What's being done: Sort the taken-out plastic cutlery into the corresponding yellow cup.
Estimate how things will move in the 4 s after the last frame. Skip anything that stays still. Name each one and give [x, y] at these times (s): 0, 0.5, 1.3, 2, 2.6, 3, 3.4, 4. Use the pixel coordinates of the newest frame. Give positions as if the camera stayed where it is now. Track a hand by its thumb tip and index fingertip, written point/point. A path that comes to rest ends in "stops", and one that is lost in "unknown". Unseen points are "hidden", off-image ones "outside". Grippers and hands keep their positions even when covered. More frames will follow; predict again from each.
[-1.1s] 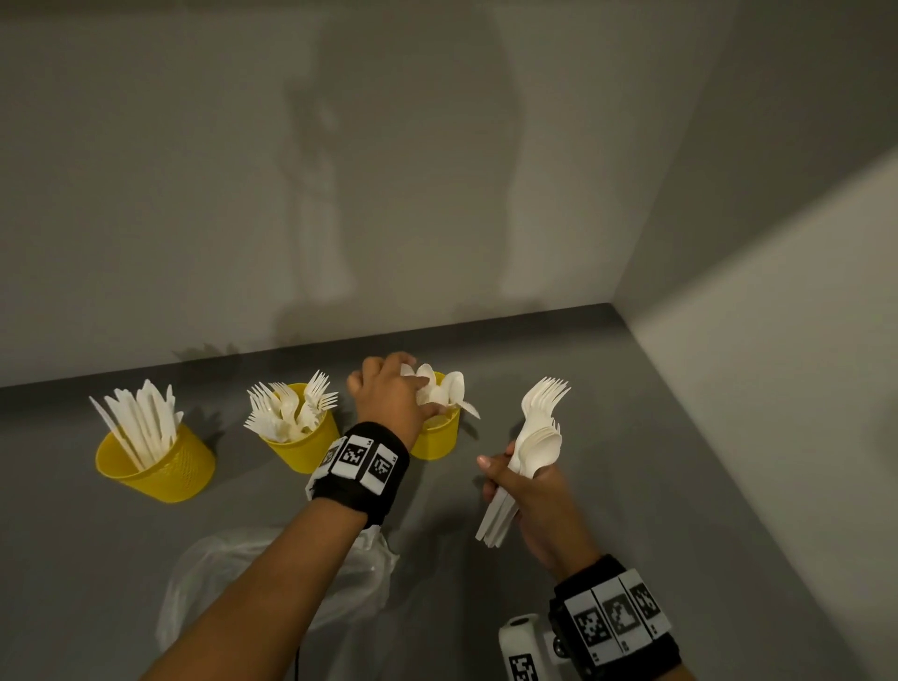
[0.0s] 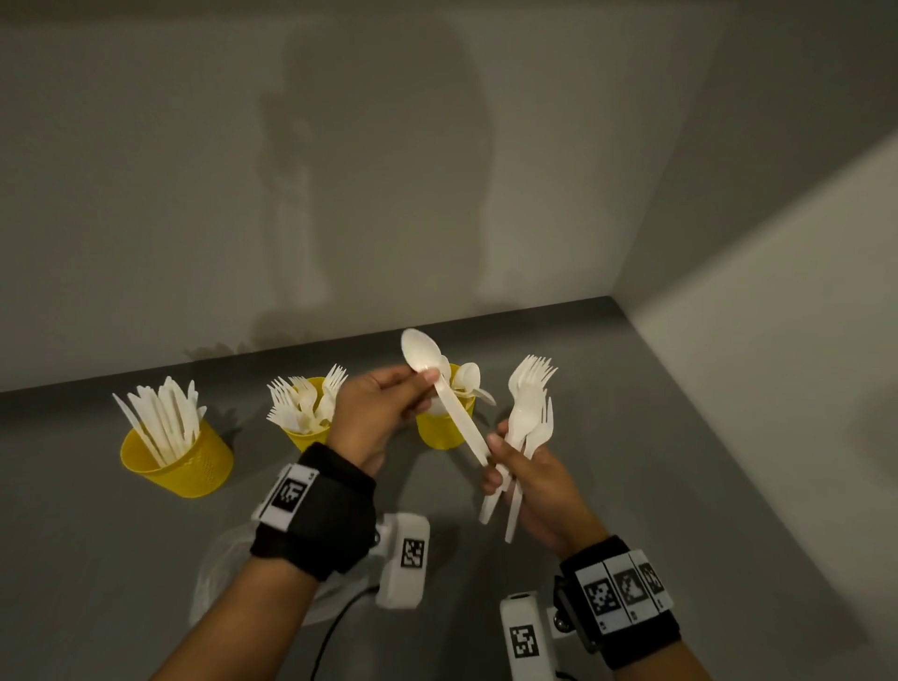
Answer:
white plastic spoon: [448, 397] [454, 380] hidden hidden hidden hidden hidden hidden
bunch of white plastic forks: [522, 435] [545, 428] [501, 420] [352, 356] [329, 369] [325, 380] [302, 381] [313, 397]
left hand: [434, 372]/[437, 368] [462, 380]/[444, 371] [320, 593]/[327, 566] [206, 582]/[203, 557] [335, 437]/[312, 394] [318, 407]/[308, 385] [313, 415]/[305, 382] [337, 442]/[318, 404]
right hand: [493, 436]/[492, 429] [517, 439]/[514, 432] [513, 424]/[500, 405] [302, 355]/[317, 331] [277, 375]/[296, 361] [272, 393]/[315, 368] [256, 403]/[299, 375] [324, 458]/[361, 418]

